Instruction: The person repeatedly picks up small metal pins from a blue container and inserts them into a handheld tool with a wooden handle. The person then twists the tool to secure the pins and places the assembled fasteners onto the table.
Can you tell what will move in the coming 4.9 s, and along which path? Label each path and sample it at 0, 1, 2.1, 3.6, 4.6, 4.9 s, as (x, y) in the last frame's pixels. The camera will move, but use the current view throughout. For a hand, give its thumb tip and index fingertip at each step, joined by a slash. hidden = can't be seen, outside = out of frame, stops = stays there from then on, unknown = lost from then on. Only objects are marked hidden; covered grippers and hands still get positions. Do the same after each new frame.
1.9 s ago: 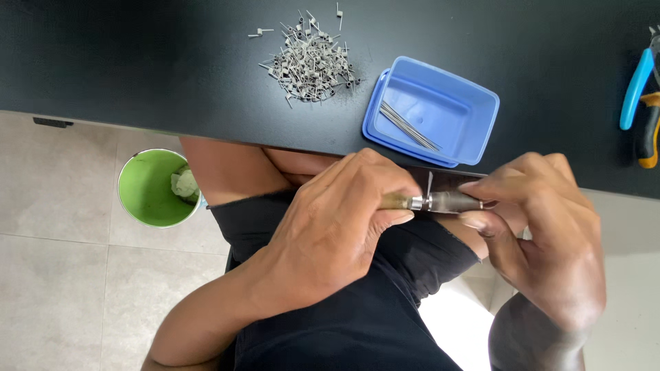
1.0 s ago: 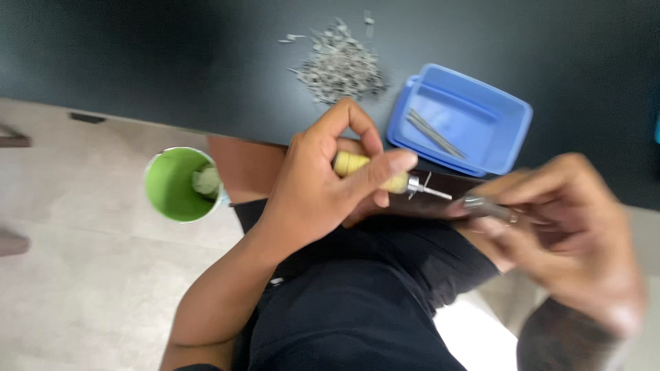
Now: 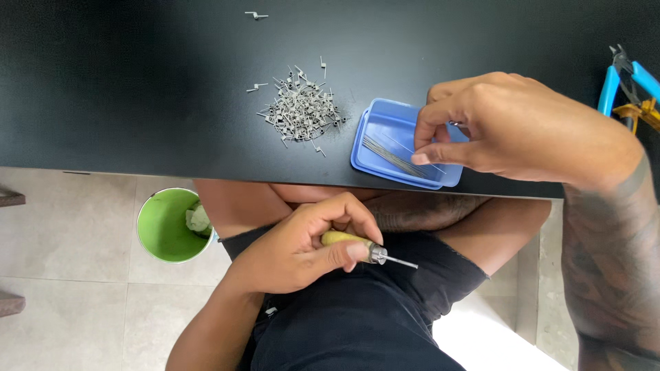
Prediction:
wooden-handled mandrel tool: (356, 247) (360, 269) (348, 228) (368, 226) (366, 225) (340, 205)
metal winding cylinder: (459, 125) hidden (411, 226) (427, 222) (427, 225) (420, 214)
thin metal wire pin: (415, 155) (407, 254) (374, 200) (399, 212) (398, 225) (384, 210)
left hand: (367, 247)/(374, 239) (383, 284)/(390, 273) (362, 236)/(381, 215) (372, 226)/(385, 217) (382, 233)/(380, 221) (363, 197)/(334, 191)
right hand: (420, 159)/(428, 159) (407, 252)/(425, 262) (407, 249)/(428, 228) (429, 235)/(448, 214) (420, 239)/(432, 224) (415, 234)/(420, 203)

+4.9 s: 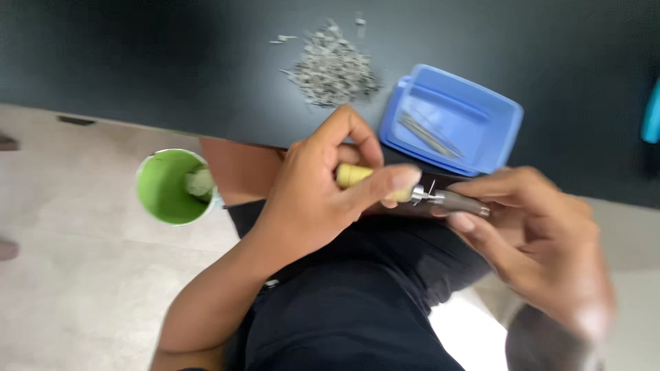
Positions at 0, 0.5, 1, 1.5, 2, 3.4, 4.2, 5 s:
wooden-handled mandrel tool: (379, 183) (274, 133) (372, 229) (385, 254) (389, 269) (405, 214) (387, 204) (391, 204)
metal winding cylinder: (461, 203) (485, 157) (509, 112) hidden hidden (456, 211) (463, 212) (471, 213)
thin metal wire pin: hidden hidden (450, 137) (439, 254) (445, 254) (433, 209) (433, 233) (441, 215)
left hand: (412, 177)/(372, 167) (287, 90)/(253, 113) (386, 220)/(391, 224) (416, 261)/(421, 259) (418, 290)/(437, 281) (414, 216)/(422, 204) (412, 199)/(445, 198) (415, 201)/(450, 200)
right hand: (452, 224)/(463, 191) (442, 147)/(472, 129) (476, 141)/(474, 149) (453, 248)/(454, 253) (443, 260)/(448, 266) (479, 214)/(475, 215) (485, 216)/(480, 225) (499, 211)/(494, 229)

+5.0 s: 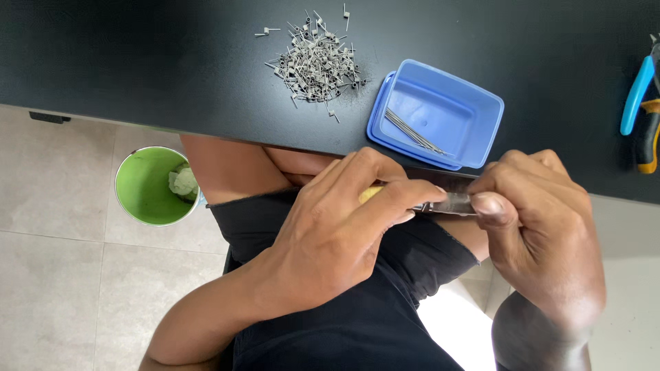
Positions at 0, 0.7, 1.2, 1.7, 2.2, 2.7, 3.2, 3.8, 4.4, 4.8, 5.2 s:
wooden-handled mandrel tool: (377, 197) (364, 181) (256, 135) (376, 228) (378, 249) (387, 266) (359, 205) (380, 215) (404, 210) (378, 199) (382, 198)
metal winding cylinder: (456, 204) (456, 195) (486, 154) (518, 112) (504, 145) (488, 180) (472, 218) (445, 217) (453, 211) (455, 208) (459, 209)
thin metal wire pin: (427, 208) (418, 189) (342, 118) (269, 49) stops
thin metal wire pin: hidden hidden hidden hidden (427, 244) (441, 246) (397, 164) (411, 184) (423, 240) (423, 229) (427, 221)
left hand: (402, 193)/(436, 192) (406, 186)/(363, 170) (279, 99)/(245, 114) (391, 241)/(401, 225) (404, 255)/(410, 253) (410, 281)/(434, 281) (386, 211)/(402, 201) (404, 225)/(414, 199) (402, 204)/(432, 195) (402, 196)/(438, 195) (409, 198)/(444, 194)
right hand: (483, 201)/(478, 220) (448, 210)/(448, 181) (428, 142)/(449, 126) (467, 141)/(469, 157) (432, 244)/(438, 253) (429, 254)/(440, 269) (464, 234)/(455, 190) (457, 229)/(474, 208) (477, 217)/(467, 222) (482, 209)/(472, 220) (482, 216)/(457, 212)

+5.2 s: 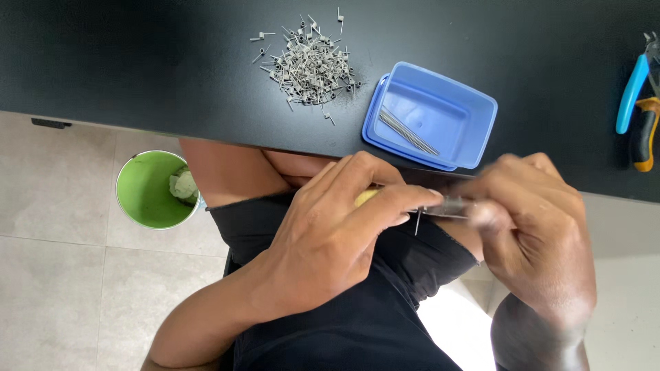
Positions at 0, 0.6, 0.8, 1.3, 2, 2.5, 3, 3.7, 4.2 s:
wooden-handled mandrel tool: (372, 198) (371, 195) (389, 200) (308, 136) (349, 215) (375, 250) (373, 257) (360, 209) (374, 209)
metal winding cylinder: (450, 207) (452, 204) (452, 204) (493, 137) hidden hidden hidden (455, 211) (442, 210)
thin metal wire pin: (418, 220) (421, 211) (424, 204) hidden hidden hidden hidden hidden hidden
thin metal wire pin: hidden hidden hidden hidden hidden (432, 245) (432, 243) (397, 164) (406, 241)
left hand: (400, 197)/(433, 192) (399, 196)/(430, 185) (412, 209)/(405, 198) (344, 114)/(313, 114) (367, 209)/(370, 209) (400, 252)/(410, 253) (401, 273)/(421, 275) (388, 219)/(402, 209) (400, 217)/(407, 200)
right hand: (471, 214)/(449, 211) (434, 219)/(453, 187) (444, 218)/(453, 208) (486, 154)/(496, 119) (447, 139)/(452, 140) (442, 234)/(447, 239) (433, 245)/(414, 238) (446, 221)/(476, 205) (450, 227)/(469, 205)

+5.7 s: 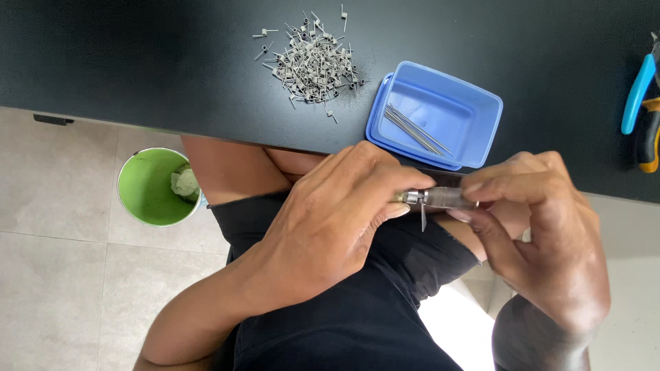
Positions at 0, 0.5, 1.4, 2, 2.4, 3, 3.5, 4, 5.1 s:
wooden-handled mandrel tool: (398, 196) (398, 195) (288, 161) (373, 225) (375, 245) (358, 204) (363, 202) (384, 202) (402, 203)
metal winding cylinder: (452, 198) (454, 196) (485, 171) (509, 152) (507, 159) (505, 171) (455, 207) (443, 200) (452, 204)
thin metal wire pin: hidden hidden hidden hidden (423, 242) (403, 158) (401, 158) (419, 201) (426, 203)
left hand: (401, 197)/(421, 185) (404, 192)/(417, 188) (319, 134)/(285, 135) (399, 237)/(407, 228) (406, 254)/(406, 246) (386, 212)/(407, 207) (391, 213)/(407, 194) (403, 207)/(409, 191) (403, 194)/(428, 191)
right hand: (456, 203)/(480, 197) (438, 212)/(458, 189) (423, 136)/(434, 130) (466, 195)/(465, 200) (428, 243)/(427, 252) (484, 191)/(512, 157) (442, 235)/(482, 205) (464, 198)/(458, 208) (474, 208)/(468, 206)

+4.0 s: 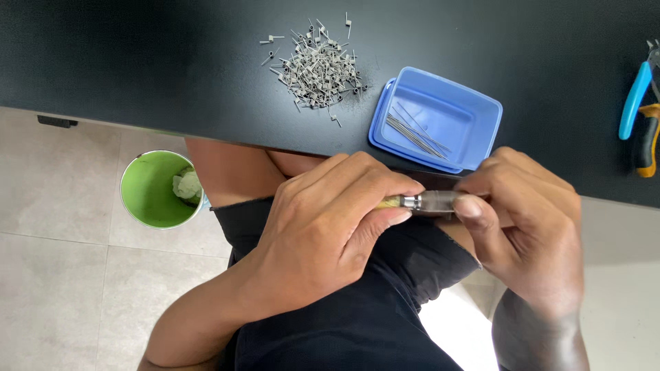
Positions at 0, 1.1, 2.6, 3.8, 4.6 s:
wooden-handled mandrel tool: (388, 202) (405, 204) (241, 107) (375, 248) (354, 201)
metal winding cylinder: (443, 202) (453, 206) hidden hidden (489, 216)
thin metal wire pin: hidden hidden hidden (428, 245) (389, 158)
left hand: (406, 206)/(411, 192) (405, 195)/(429, 192) (265, 64)/(223, 90) (405, 258)/(403, 254) (382, 211)/(396, 202)
right hand: (464, 199)/(459, 210) (473, 209)/(468, 208) (456, 138)/(459, 129) (432, 239)/(445, 245) (490, 217)/(485, 211)

